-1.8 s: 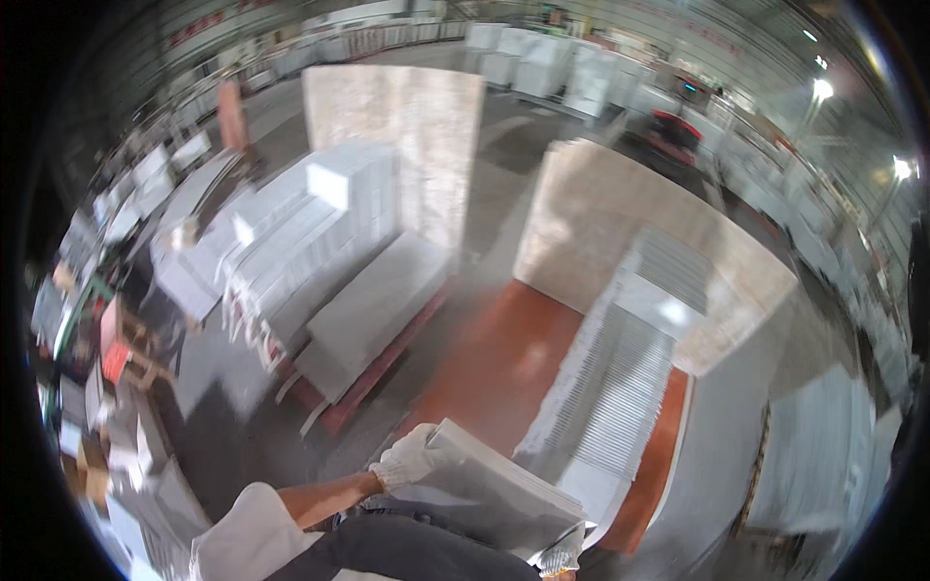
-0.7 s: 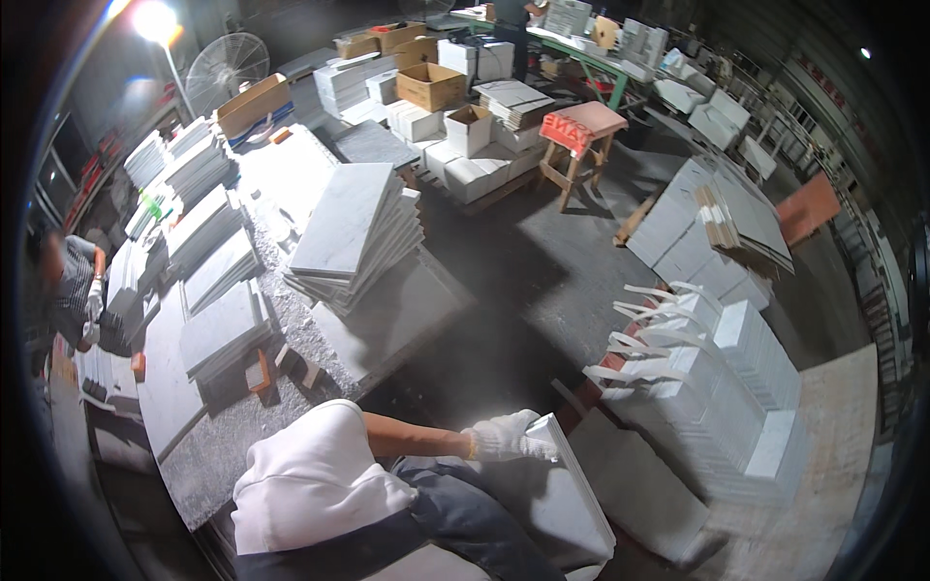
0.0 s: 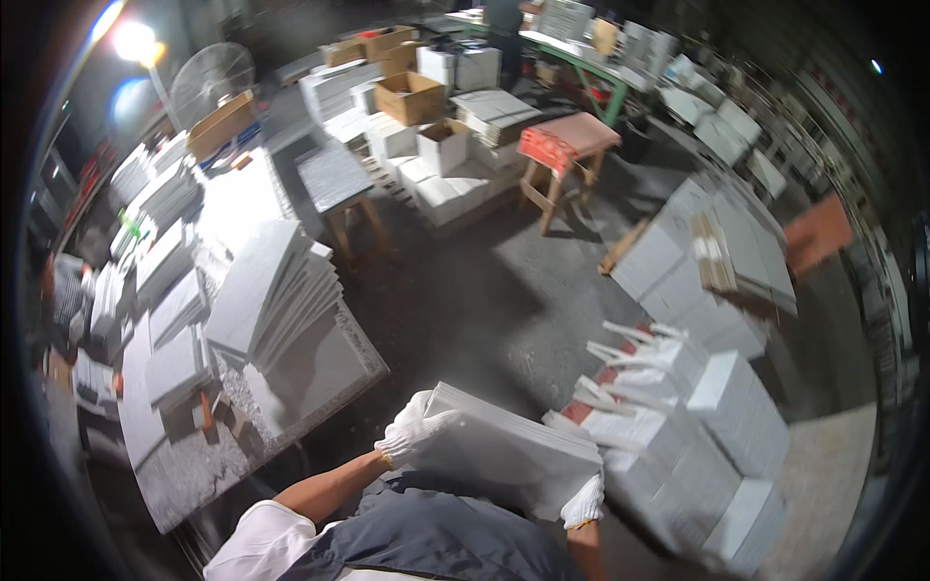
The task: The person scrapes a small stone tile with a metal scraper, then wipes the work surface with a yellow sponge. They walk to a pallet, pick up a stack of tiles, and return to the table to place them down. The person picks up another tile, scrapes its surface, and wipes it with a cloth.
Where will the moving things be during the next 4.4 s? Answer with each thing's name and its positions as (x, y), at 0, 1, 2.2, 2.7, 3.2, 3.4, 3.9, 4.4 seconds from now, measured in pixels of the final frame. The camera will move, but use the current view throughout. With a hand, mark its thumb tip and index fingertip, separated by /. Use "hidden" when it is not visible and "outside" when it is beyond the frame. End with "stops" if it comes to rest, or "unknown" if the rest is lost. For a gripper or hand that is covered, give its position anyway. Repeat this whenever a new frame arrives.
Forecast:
stack of white marble tiles: (501, 453) (470, 228) (357, 143) (339, 148) (305, 162) (285, 177) (262, 195) (265, 187)
left hand: (461, 418)/(450, 407) (443, 231)/(420, 249) (334, 161)/(323, 190) (309, 155)/(303, 184) (276, 179)/(280, 194) (256, 195)/(258, 211) (230, 202)/(232, 213) (240, 200)/(223, 213)

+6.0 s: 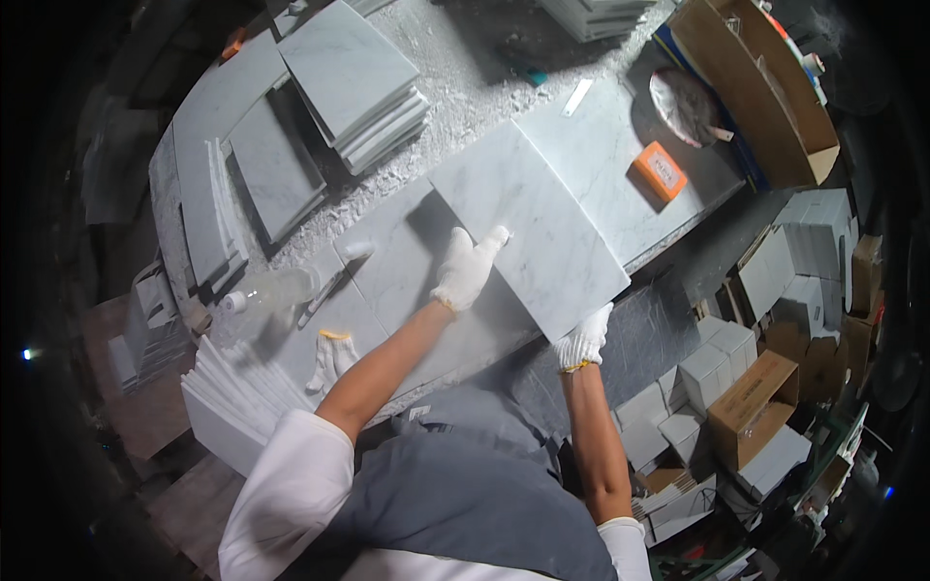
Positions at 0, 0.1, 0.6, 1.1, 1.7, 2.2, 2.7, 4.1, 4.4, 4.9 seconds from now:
stack of white marble tiles: (532, 225) (536, 220) (539, 207) (539, 207) (539, 207) (539, 207) (539, 207) hidden hidden hidden
left hand: (508, 232)/(463, 234) (510, 217)/(467, 221) (499, 343)/(501, 334) (502, 463)/(503, 462) (403, 505)/(410, 507) (333, 531)/(337, 525) (293, 507)/(297, 501) (169, 394)/(174, 391) (154, 378)/(162, 376) (144, 388)/(148, 392)
right hand: (602, 295)/(582, 283) (603, 286)/(580, 271) (579, 335)/(568, 360) (581, 428)/(566, 434) (465, 437)/(455, 436) (317, 514)/(323, 502) (258, 463)/(259, 449) (212, 338)/(220, 337) (137, 293)/(142, 292) (102, 323)/(106, 319)

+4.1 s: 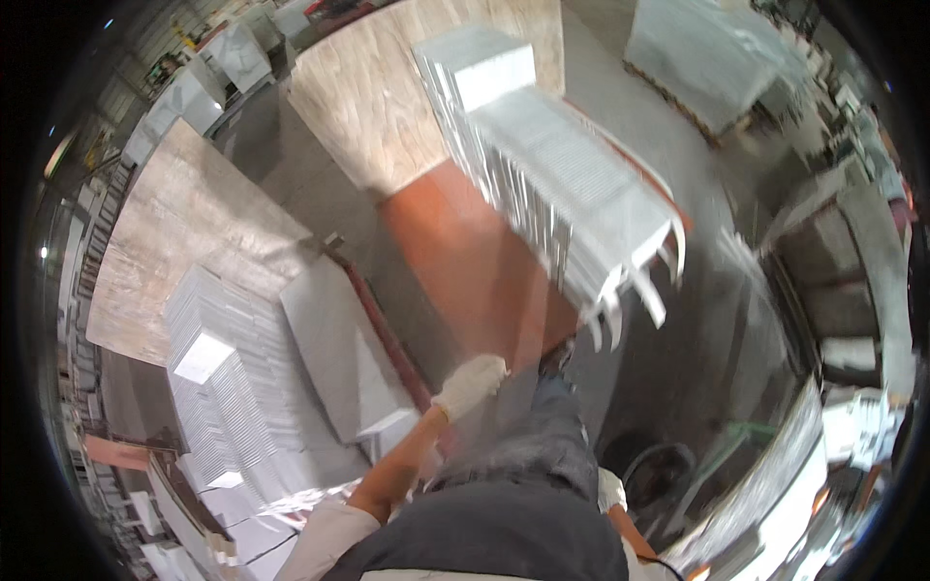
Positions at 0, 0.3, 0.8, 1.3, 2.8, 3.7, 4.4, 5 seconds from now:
stack of white marble tiles: hidden hidden hidden (497, 66) (492, 71) (502, 75) (506, 79) (534, 183)
left hand: (501, 372)/(501, 370) (527, 309)/(521, 315) (475, 210)/(459, 209) (472, 82)/(458, 65) (474, 91)/(444, 80) (479, 86)/(476, 89) (481, 99)/(461, 95) (490, 153)/(475, 166)
right hand: (595, 474)/(591, 474) (692, 305)/(685, 305) (617, 91)/(615, 98) (528, 44)/(540, 48) (527, 50)/(528, 51) (537, 53)/(531, 57) (552, 53)/(536, 65) (604, 162)/(591, 180)

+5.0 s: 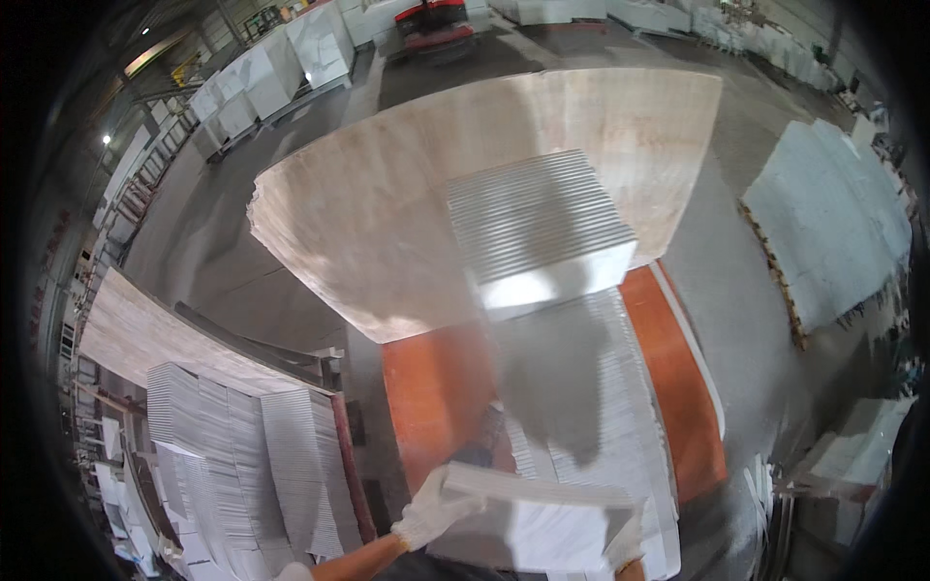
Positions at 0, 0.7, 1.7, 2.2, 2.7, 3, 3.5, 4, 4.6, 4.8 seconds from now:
stack of white marble tiles: (530, 520) outside hidden hidden hidden hidden hidden hidden hidden hidden
left hand: (479, 502)/(463, 479) outside unknown
right hand: (643, 496)/(619, 490) outside unknown

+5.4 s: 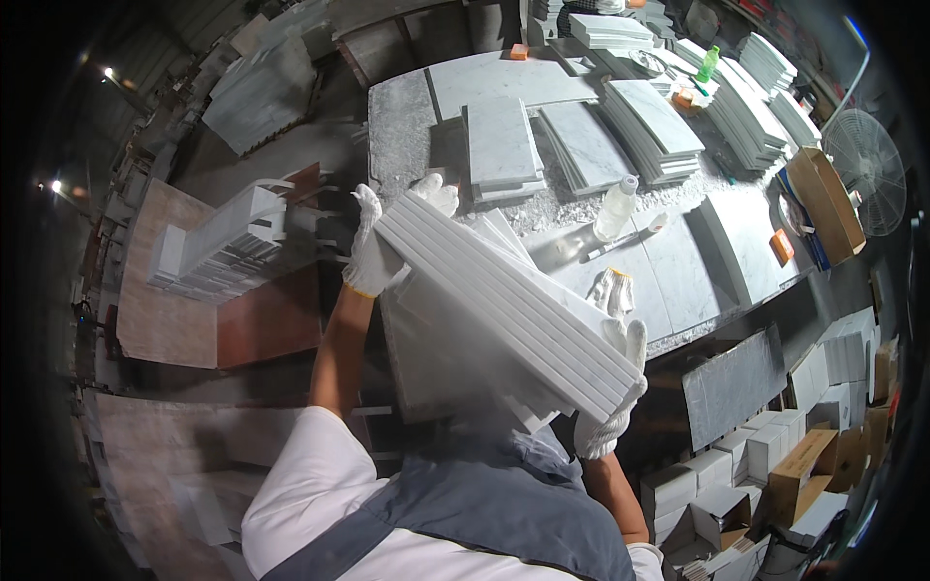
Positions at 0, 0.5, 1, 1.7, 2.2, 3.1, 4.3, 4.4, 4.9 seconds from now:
stack of white marble tiles: (501, 312) (500, 323) (494, 317) (498, 318) (492, 315) (498, 310) (483, 307) (480, 306) (551, 337)
left hand: (348, 186)/(438, 180) (342, 188)/(428, 183) (339, 183)/(417, 181) (354, 167)/(435, 171) (351, 164)/(417, 197) (354, 174)/(435, 186) (356, 159)/(406, 195) (355, 157)/(403, 193) (356, 175)/(405, 239)
right hand: (600, 365)/(630, 321) (628, 379)/(616, 332) (570, 419)/(619, 342) (627, 353)/(616, 316) (525, 400)/(616, 335) (538, 379)/(595, 338) (525, 382)/(598, 344) (528, 380)/(599, 343) (614, 422)/(653, 351)

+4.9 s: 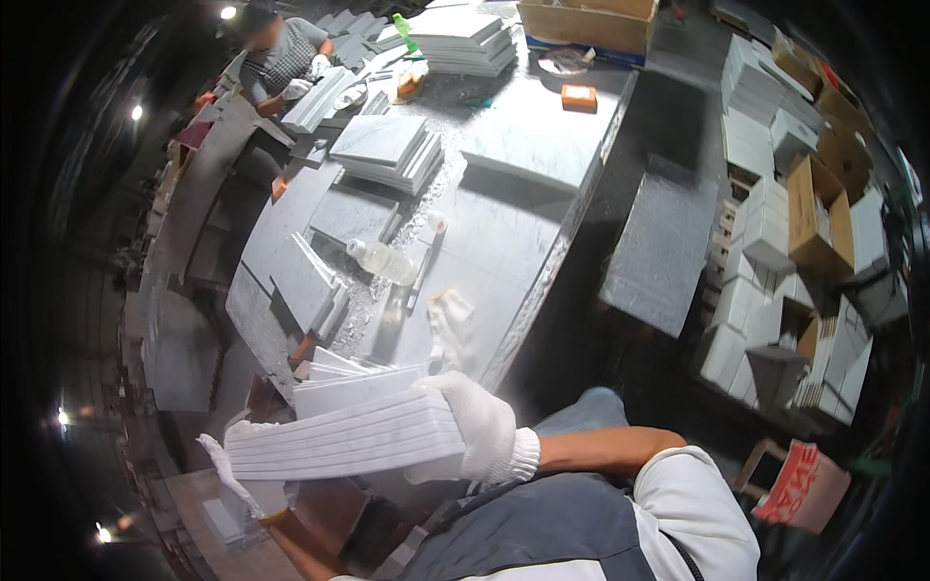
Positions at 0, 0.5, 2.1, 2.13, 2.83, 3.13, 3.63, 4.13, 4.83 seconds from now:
stack of white marble tiles: (346, 439) (563, 318) (544, 151) (543, 148) (544, 146) stops
left hand: (201, 437)/(242, 448) (372, 326)/(420, 319) (502, 89)/(488, 92) (497, 88)/(482, 88) (675, 260)/(671, 234) (650, 293)/(640, 289) (625, 312)/(607, 308) (567, 310)/(554, 304) (565, 305)/(555, 295)
right hand: (413, 473)/(407, 395) (645, 297)/(628, 248) (606, 173)/(610, 196) (606, 172)/(609, 195) (684, 254)/(666, 260) (680, 262)/(679, 269) (550, 188)/(545, 155) (598, 168)/(591, 152) (554, 188)/(546, 157)

